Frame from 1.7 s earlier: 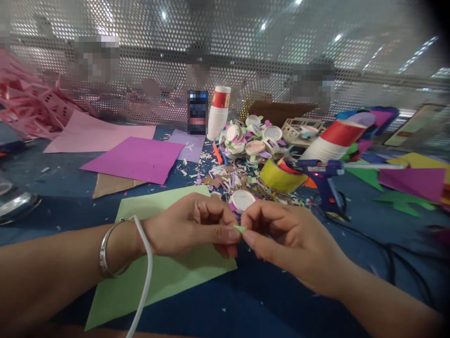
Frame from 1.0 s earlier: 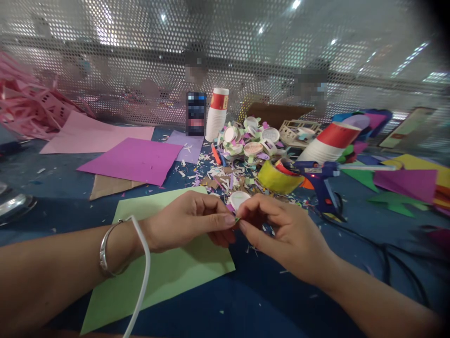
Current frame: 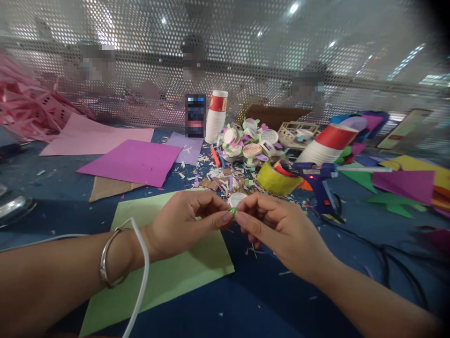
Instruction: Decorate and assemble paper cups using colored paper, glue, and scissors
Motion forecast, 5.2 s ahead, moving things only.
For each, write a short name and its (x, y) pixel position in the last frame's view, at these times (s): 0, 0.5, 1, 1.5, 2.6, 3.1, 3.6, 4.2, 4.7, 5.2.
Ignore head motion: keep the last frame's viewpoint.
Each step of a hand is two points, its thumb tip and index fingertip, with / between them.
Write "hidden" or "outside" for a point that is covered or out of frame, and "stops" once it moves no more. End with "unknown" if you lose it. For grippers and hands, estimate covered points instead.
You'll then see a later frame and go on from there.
white paper cup base with purple tabs: (237, 199) (237, 199) (237, 199) (237, 199) (237, 203) (242, 191) (220, 211) (211, 197) (207, 182) (206, 178)
blue hot glue gun: (316, 177) (316, 177) (316, 177) (316, 177) (316, 177) (316, 177) (316, 177) (316, 177) (316, 177) (319, 165)
small light green paper cutout: (233, 212) (234, 211) (233, 213) (233, 220) (207, 233) stops
left hand: (235, 216)/(229, 223) (235, 206)/(231, 222) (233, 205)/(231, 223) (234, 217)/(229, 203) (210, 207)/(218, 208) (228, 209)/(224, 184) (238, 224)/(227, 183) (217, 193)/(212, 195) (213, 187)/(204, 178) (209, 183)/(205, 182)
right hand: (235, 213)/(238, 221) (236, 212)/(240, 219) (236, 215)/(241, 222) (231, 223)/(239, 231) (241, 215)/(246, 219) (255, 185)/(261, 197) (228, 221)/(229, 229) (277, 186)/(280, 192) (328, 196)/(334, 198) (304, 181)/(320, 202)

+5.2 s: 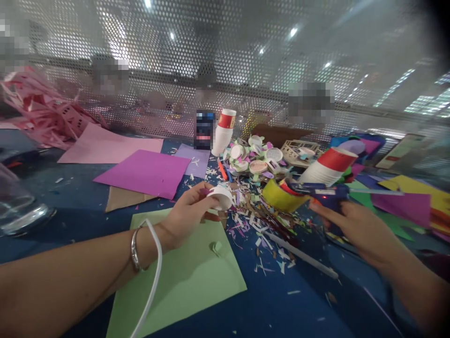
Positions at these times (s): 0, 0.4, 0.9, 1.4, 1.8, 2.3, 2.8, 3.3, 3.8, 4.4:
white paper cup base with purple tabs: (220, 196) (212, 196) (216, 203) (220, 208) (221, 210) (221, 210) (221, 211) (221, 207) (221, 203) (222, 203)
blue hot glue gun: (326, 194) (348, 185) (332, 196) (317, 207) (304, 216) (304, 217) (303, 217) stops
left hand: (222, 201)/(218, 199) (207, 197)/(205, 197) (209, 203)/(209, 203) (213, 207)/(210, 209) (216, 207)/(213, 213) stops
right hand: (310, 202)/(325, 223) (322, 198)/(337, 222) unknown

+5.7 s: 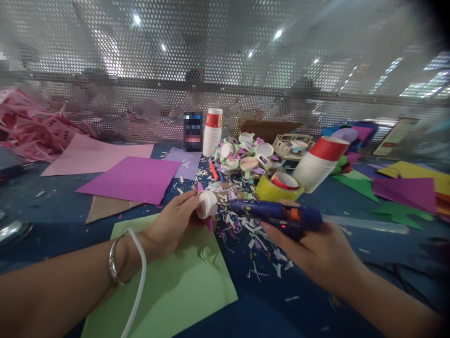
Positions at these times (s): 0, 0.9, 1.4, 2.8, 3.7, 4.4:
blue hot glue gun: hidden (280, 216) (279, 215) (331, 173) (302, 183) (302, 183)
small light green paper cutout: (207, 253) (207, 253) (207, 253) (207, 253) (207, 253) (210, 244)
left hand: (203, 205)/(203, 208) (205, 205)/(203, 209) (206, 203)/(203, 207) (200, 199)/(203, 208) (200, 192)/(197, 206) (200, 193)/(207, 202)

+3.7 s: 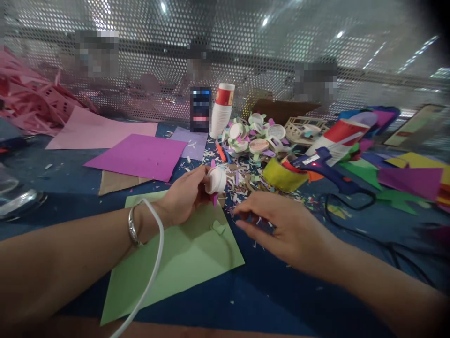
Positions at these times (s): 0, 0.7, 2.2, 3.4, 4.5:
white paper cup base with purple tabs: (216, 179) (216, 178) (227, 195) (223, 191) (213, 179)
small light green paper cutout: (218, 227) (219, 219) (239, 189) (231, 184) (210, 168)
left hand: (211, 170)/(209, 183) (211, 171)/(219, 179) (228, 199)/(225, 194) (227, 196)/(222, 191) (219, 188)/(211, 177)
right hand: (241, 219)/(236, 217) (220, 220)/(225, 225) (244, 186)/(242, 190) (250, 178)/(247, 179) (231, 220)/(237, 225)

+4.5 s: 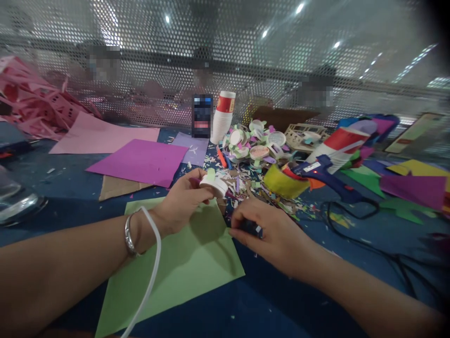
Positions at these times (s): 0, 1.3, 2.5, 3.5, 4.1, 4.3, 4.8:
white paper cup base with purple tabs: (214, 186) (224, 203) (229, 208) (234, 212) (231, 202) (227, 196) (227, 187)
small light green paper cutout: (210, 175) (224, 195) (229, 197) (231, 197) (226, 190) (219, 186) (216, 176)
small light green paper cutout: hidden hidden hidden hidden (244, 194) (235, 190) (229, 174)
left hand: (219, 195)/(211, 184) (235, 209)/(220, 198) (234, 216)/(222, 203) (239, 222)/(235, 206) (238, 215)/(228, 201) (237, 210)/(228, 198) (238, 198)/(223, 189)
right hand: (231, 228)/(237, 233) (244, 200)/(247, 205) (242, 204)/(241, 202) (247, 207)/(243, 196) (264, 190)/(261, 192) (266, 186)/(262, 196) (267, 181)/(261, 180)

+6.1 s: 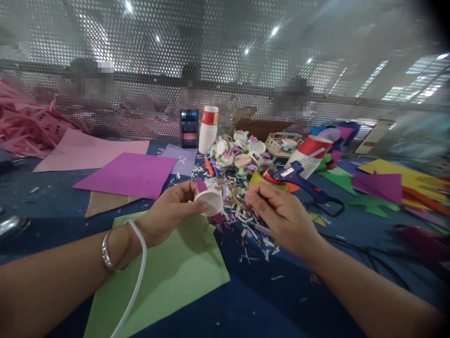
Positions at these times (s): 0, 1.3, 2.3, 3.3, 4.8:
blue hot glue gun: (293, 175) (304, 167) (278, 176) (273, 177) (280, 171)
right hand: (247, 193)/(252, 210) (298, 181)/(318, 164) (279, 199)/(299, 176) (281, 200)/(293, 178) (281, 199)/(303, 173)

